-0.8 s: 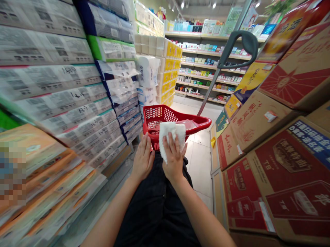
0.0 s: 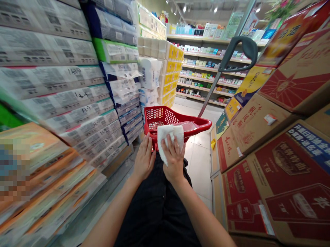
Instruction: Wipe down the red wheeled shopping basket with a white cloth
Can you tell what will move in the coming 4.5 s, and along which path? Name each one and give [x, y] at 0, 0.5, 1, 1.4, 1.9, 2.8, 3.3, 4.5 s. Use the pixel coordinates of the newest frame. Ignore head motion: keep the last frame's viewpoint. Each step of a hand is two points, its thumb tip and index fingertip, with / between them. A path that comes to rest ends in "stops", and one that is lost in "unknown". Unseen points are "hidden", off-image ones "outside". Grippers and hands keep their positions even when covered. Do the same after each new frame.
white cloth: [170, 139] [183, 134] [160, 134] [184, 131] [162, 136] [167, 139] [173, 139] [170, 132]
right hand: [165, 155]/[160, 140] [182, 151]/[176, 136] [158, 149]/[149, 134] [187, 148]/[177, 131] [160, 153]/[153, 138] [165, 156]/[159, 143] [168, 155]/[164, 140] [174, 145]/[164, 133]

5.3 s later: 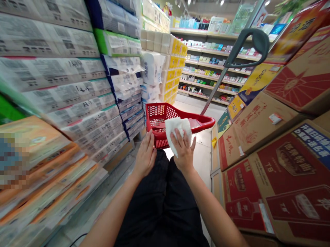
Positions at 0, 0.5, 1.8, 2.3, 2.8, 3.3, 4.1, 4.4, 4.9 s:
white cloth: [178, 132] [165, 136] [200, 131] [187, 134] [187, 134] [204, 133] [200, 132] [197, 131] [187, 133]
left hand: [156, 149]/[155, 134] [156, 149]/[154, 135] [165, 145]/[170, 131] [166, 148]/[171, 132] [170, 149]/[171, 132] stops
right hand: [178, 148]/[171, 134] [158, 152]/[156, 138] [194, 147]/[196, 131] [183, 150]/[182, 135] [179, 150]/[181, 134] [198, 148]/[200, 133] [194, 146]/[199, 132] [188, 145]/[195, 132] [179, 147]/[181, 134]

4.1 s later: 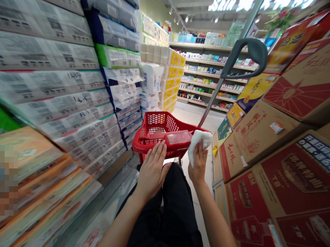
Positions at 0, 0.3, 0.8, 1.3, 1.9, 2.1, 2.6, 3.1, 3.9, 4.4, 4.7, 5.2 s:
white cloth: [199, 143] [196, 143] [185, 145] [178, 148] [195, 146] [177, 149] [200, 145] [179, 151] [178, 151] [191, 148] [178, 150] [192, 149]
right hand: [193, 158]/[198, 144] [186, 158]/[193, 144] [177, 159]/[178, 146] [171, 162]/[172, 145] [185, 158]/[196, 143] [168, 164]/[174, 148] [192, 156]/[201, 142] [170, 165]/[175, 149] [171, 165]/[174, 150] [182, 161]/[190, 145] [170, 165]/[171, 150] [185, 162]/[192, 145]

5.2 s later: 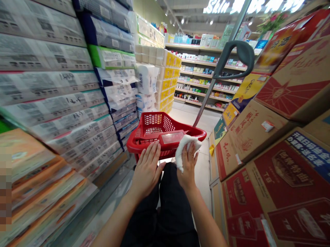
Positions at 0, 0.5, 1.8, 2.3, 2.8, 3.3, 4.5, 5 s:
white cloth: [187, 148] [182, 148] [175, 151] [177, 147] [196, 144] [186, 145] [171, 146] [173, 144]
right hand: [180, 161]/[186, 144] [181, 161]/[179, 146] [176, 162]/[170, 155] [170, 150]/[173, 136] [190, 143]/[196, 132] [187, 152]/[188, 139] [165, 158]/[163, 148] [172, 153]/[163, 147]

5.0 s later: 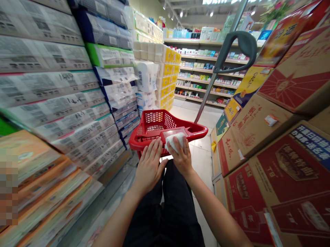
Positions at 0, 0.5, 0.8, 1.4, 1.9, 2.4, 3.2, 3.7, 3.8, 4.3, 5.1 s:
white cloth: [175, 141] [174, 143] [175, 142] [170, 145] [193, 141] [183, 142] [186, 142] [171, 146] [175, 144] [181, 146] [194, 143]
right hand: [174, 150]/[165, 144] [171, 152]/[174, 142] [177, 151]/[172, 142] [166, 155]/[165, 144] [192, 148]/[196, 137] [185, 151]/[182, 142] [188, 150]/[186, 140] [172, 157]/[167, 147] [176, 156]/[170, 147] [177, 155]/[178, 144] [191, 149]/[195, 138]

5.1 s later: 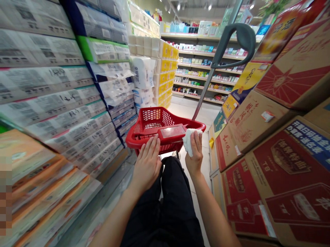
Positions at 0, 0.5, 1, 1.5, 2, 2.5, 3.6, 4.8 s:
white cloth: [191, 139] [189, 138] [189, 138] [202, 139] [189, 139] [205, 130] [170, 135] [167, 137]
right hand: [189, 146]/[192, 134] [182, 146]/[192, 131] [188, 141]/[192, 130] [203, 137]/[203, 129] [189, 135]/[190, 130] [204, 123]/[204, 125] [168, 141]/[165, 129] [161, 142]/[161, 130]

